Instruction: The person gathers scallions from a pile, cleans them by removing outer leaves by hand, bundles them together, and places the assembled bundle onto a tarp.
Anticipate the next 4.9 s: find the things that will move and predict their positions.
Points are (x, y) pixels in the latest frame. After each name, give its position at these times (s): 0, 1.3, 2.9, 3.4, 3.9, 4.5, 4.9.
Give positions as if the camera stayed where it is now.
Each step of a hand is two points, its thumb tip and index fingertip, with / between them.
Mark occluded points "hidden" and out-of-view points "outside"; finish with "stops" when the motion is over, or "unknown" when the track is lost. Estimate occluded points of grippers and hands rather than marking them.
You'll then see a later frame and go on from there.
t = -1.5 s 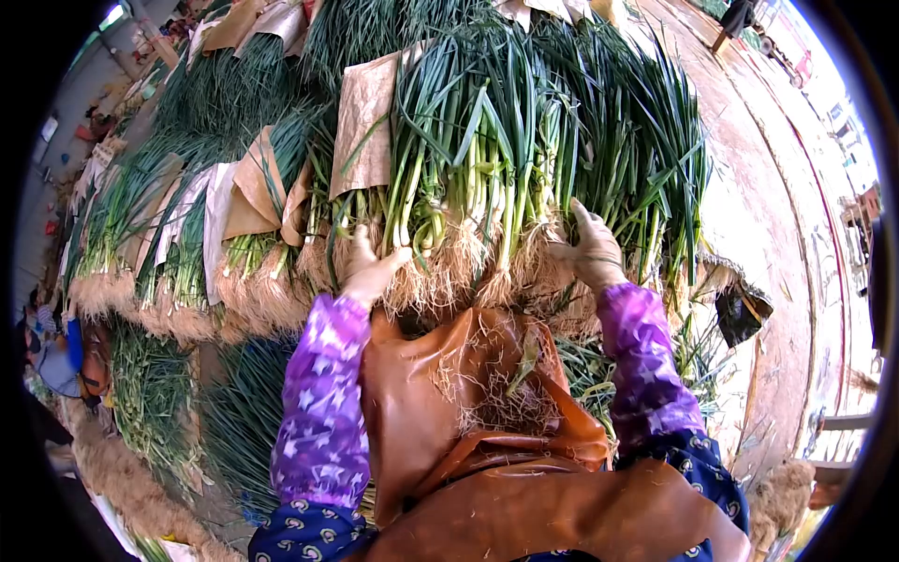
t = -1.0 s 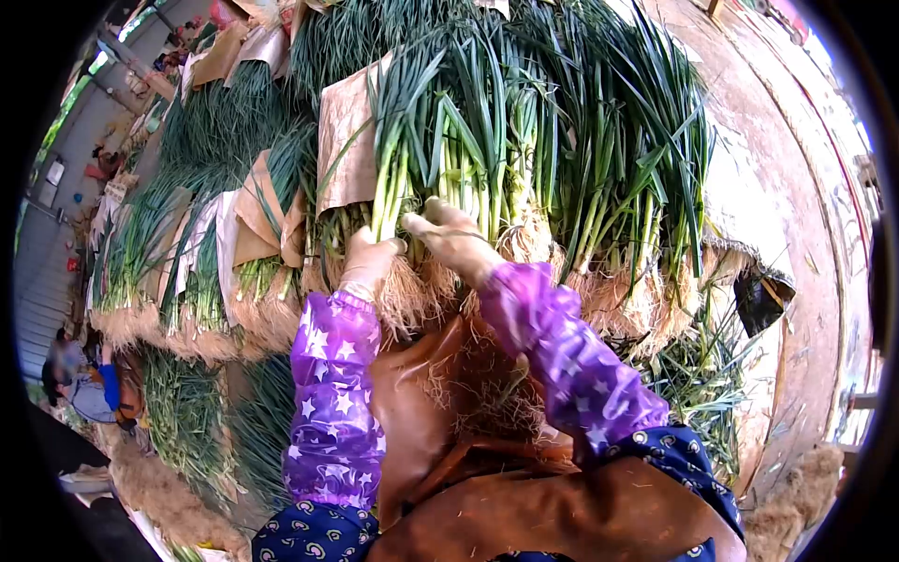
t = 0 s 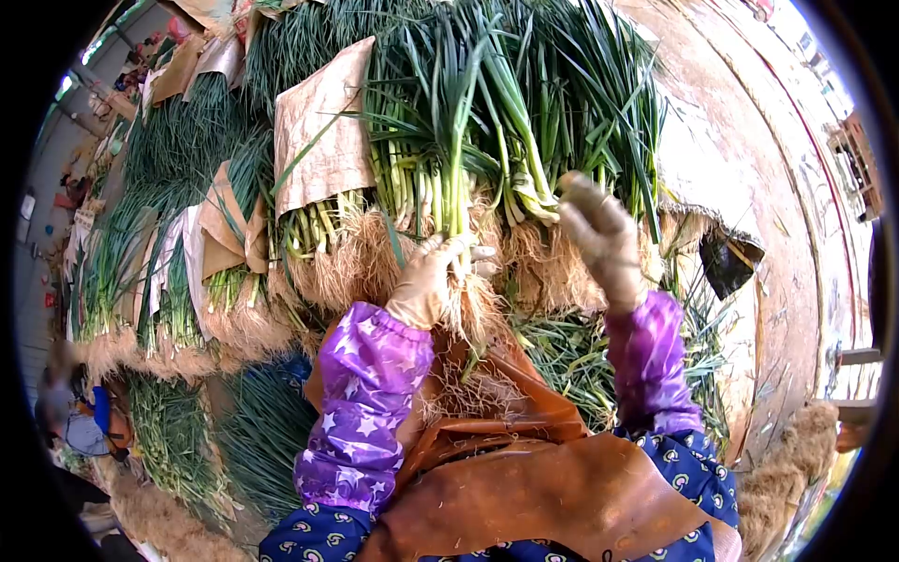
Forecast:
bunch of scallions: (455, 190) (463, 280) (442, 239) (447, 255) (441, 247) (424, 243) (380, 240)
left hand: (461, 232)/(474, 231) (464, 358)/(462, 337) (436, 315)/(426, 312) (442, 326)/(438, 313) (438, 332)/(447, 315) (426, 325)/(443, 328) (396, 315)/(406, 309)
right hand: (563, 216)/(573, 173) (458, 273)/(462, 267) (438, 292)/(428, 307) (547, 358)/(551, 332) (437, 289)/(447, 293) (418, 282)/(422, 281) (483, 213)/(479, 217)

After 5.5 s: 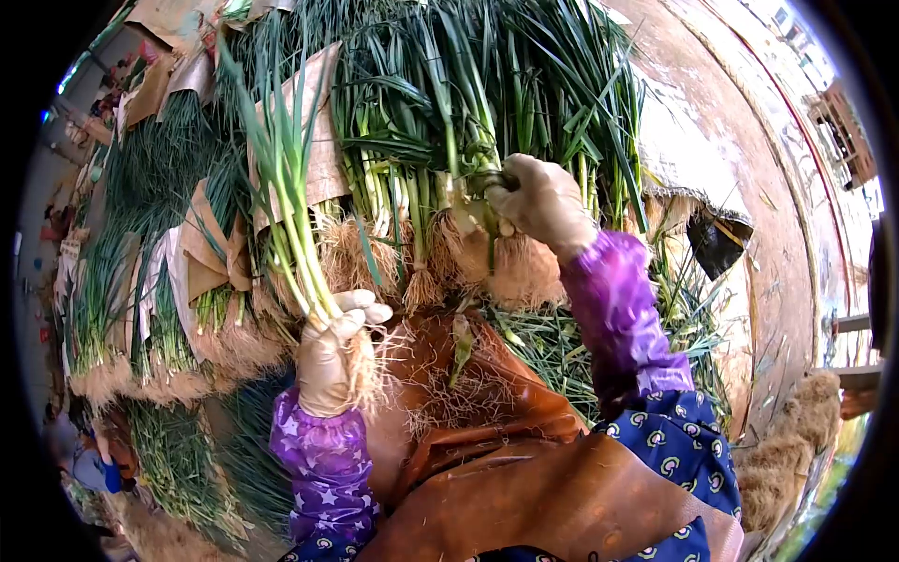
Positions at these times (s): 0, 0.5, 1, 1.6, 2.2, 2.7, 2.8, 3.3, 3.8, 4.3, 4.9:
bunch of scallions: (298, 239) (335, 244) (370, 271) (378, 301) (374, 303) (371, 285) (386, 282) (371, 273) (381, 270) (418, 279) (430, 260)
clump of scallions with bent stalks: (486, 166) (520, 174) (523, 195) stops
left hand: (356, 316)/(363, 299) (384, 315)/(392, 304) (401, 342)/(415, 329) (393, 371)/(418, 358) (423, 384)/(431, 359) (421, 349)/(420, 325) (430, 345)/(425, 322) (406, 326)/(402, 313) (417, 333)/(414, 325) (466, 345)/(456, 325) (468, 339)/(461, 311)
right hand: (500, 194)/(505, 191) (533, 185)/(544, 169) (408, 347)/(419, 321) (413, 309)/(411, 298) (631, 110)/(614, 104) (447, 262)/(467, 260) (440, 254)/(458, 247) (449, 282)/(436, 303) (408, 263)/(413, 260) (551, 331)/(542, 345) (652, 380)/(644, 376)

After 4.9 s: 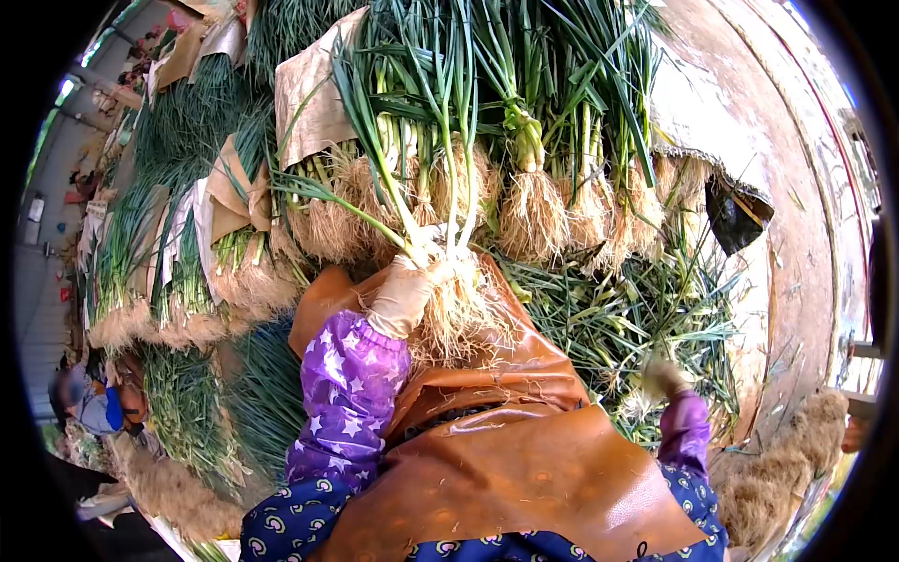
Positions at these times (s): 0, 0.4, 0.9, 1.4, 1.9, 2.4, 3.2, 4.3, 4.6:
bunch of scallions: (424, 183) (434, 205) (409, 196) (425, 204) (400, 181) (398, 186) (422, 179) (390, 166) (388, 172)
clump of scallions with bent stalks: (528, 140) (528, 140) (528, 140) (528, 140) (525, 125) (439, 174) (470, 201) (613, 64) (584, 75)
left hand: (456, 261)/(453, 236) (467, 289)/(470, 267) (442, 284)/(441, 263) (454, 323)/(466, 302) (434, 271)/(454, 263) (439, 234)/(441, 218) (455, 252)/(465, 232) (402, 237)/(421, 232) (402, 240)/(436, 229)
right hand: (656, 346)/(648, 342) (482, 291)/(479, 245) (466, 301)/(463, 279) (432, 232)/(437, 215) (514, 132)/(524, 107) (434, 199)/(453, 200) (522, 249)/(544, 180) (606, 59)/(609, 69) (518, 99)/(510, 92)

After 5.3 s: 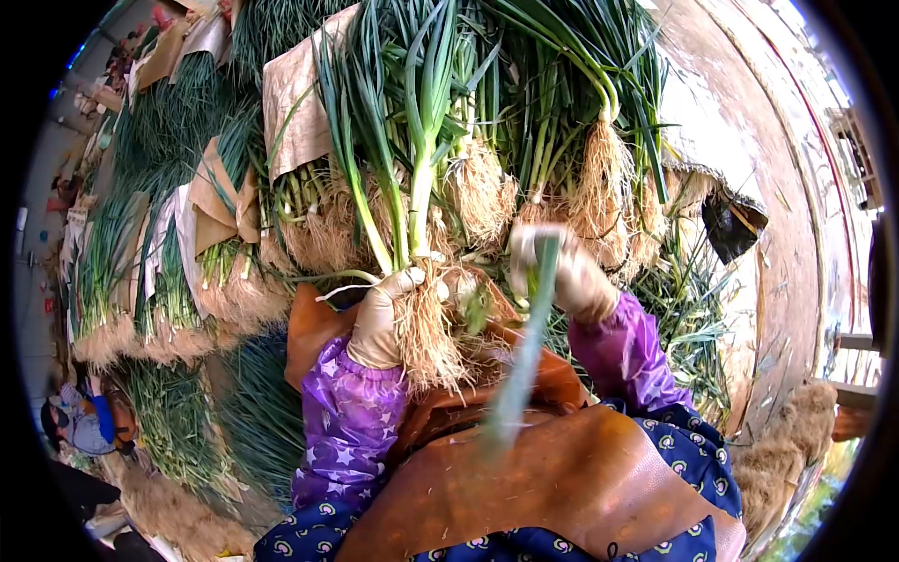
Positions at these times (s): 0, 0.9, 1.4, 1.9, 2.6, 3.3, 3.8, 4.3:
bunch of scallions: (398, 197) (411, 215) (413, 213) (450, 230) (434, 215) (435, 223) (411, 221) (397, 231)
left hand: (414, 274)/(436, 263) (440, 286)/(454, 275) (448, 291)/(445, 264) (466, 324)/(458, 304) (458, 294)/(459, 272) (458, 301)/(466, 280) (424, 286)/(434, 270) (414, 300)/(422, 284)
right hand: (509, 247)/(488, 261) (489, 194)/(473, 195) (595, 397)/(590, 377) (479, 192)/(482, 194) (590, 344)/(581, 342) (468, 219)/(460, 234) (492, 318)/(499, 303) (450, 306)/(440, 303)

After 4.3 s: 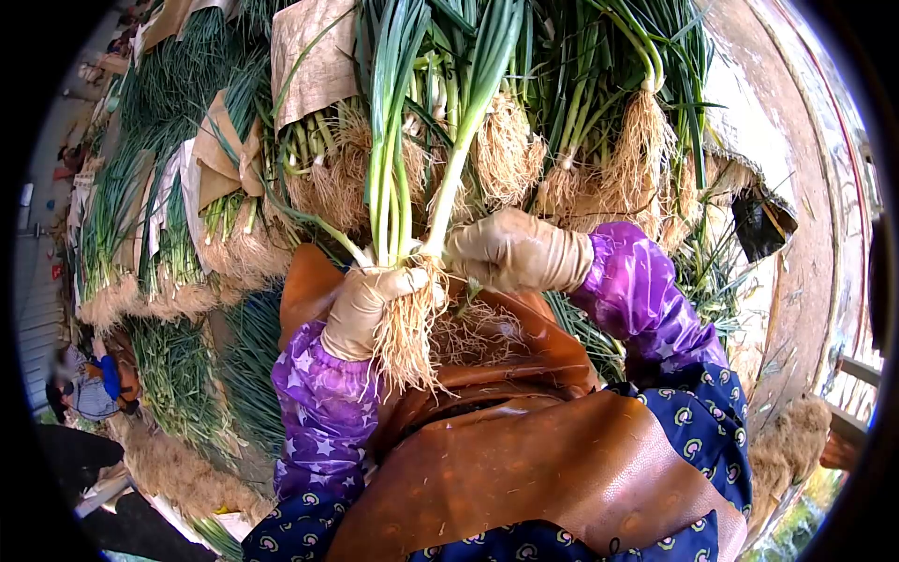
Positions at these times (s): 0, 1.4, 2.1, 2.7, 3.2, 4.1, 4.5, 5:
bunch of scallions: (407, 190) (513, 110) (451, 152) (446, 167) (442, 157) (434, 153) (450, 147) (425, 153)
left hand: (422, 271)/(433, 251) (540, 236)/(544, 235) (470, 232)/(488, 228) (468, 244)/(484, 231) (456, 229)/(482, 225) (448, 229)/(471, 230) (459, 242)/(479, 234) (425, 239)/(446, 219)
right hand: (464, 280)/(452, 274) (519, 89)/(485, 92) (503, 251)/(504, 232) (485, 156)/(477, 167) (549, 265)/(552, 257) (487, 203)/(482, 220) (563, 217)/(554, 216) (512, 240)/(509, 250)

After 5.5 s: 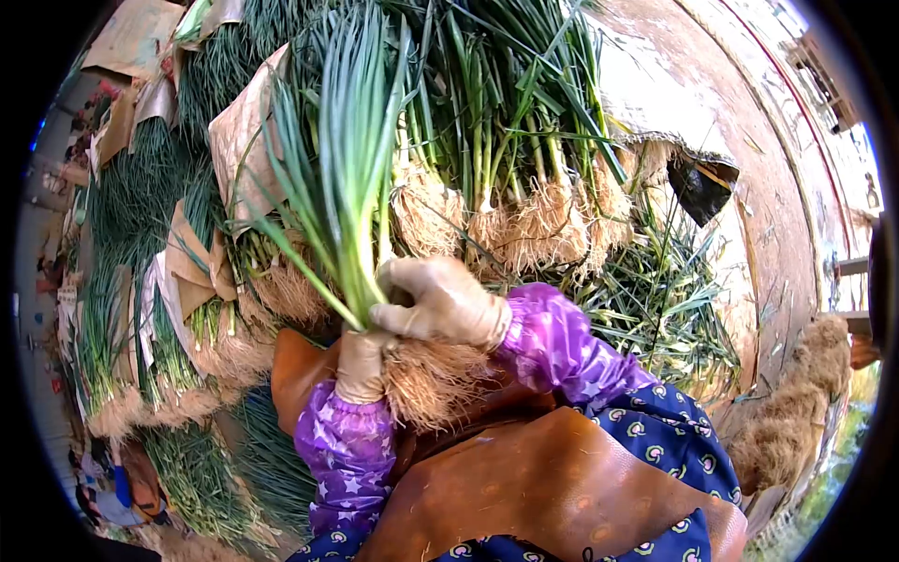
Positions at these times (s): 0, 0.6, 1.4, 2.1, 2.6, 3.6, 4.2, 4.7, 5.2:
bunch of scallions: (358, 246) (367, 221) (356, 246) (347, 243) (335, 251) (353, 253) (384, 257) (375, 254) (385, 253)
small clump of thin scallions: (483, 163) (482, 156) (401, 229) hidden hidden hidden hidden hidden hidden
left hand: (391, 322)/(392, 302) (394, 305)/(409, 278) (370, 334)/(386, 320) (358, 323)/(381, 302) (353, 317)/(371, 300) (385, 324)/(396, 306) (416, 321)/(422, 306) (406, 320)/(423, 300) (417, 321)/(420, 297)
right hand: (383, 314)/(387, 287) (470, 190)/(483, 196) (383, 202)/(400, 210) (447, 186)/(445, 196) (387, 204)/(375, 197) (390, 248)/(393, 252) (441, 205)/(440, 224) (409, 255)/(412, 270) (417, 254)/(436, 262)

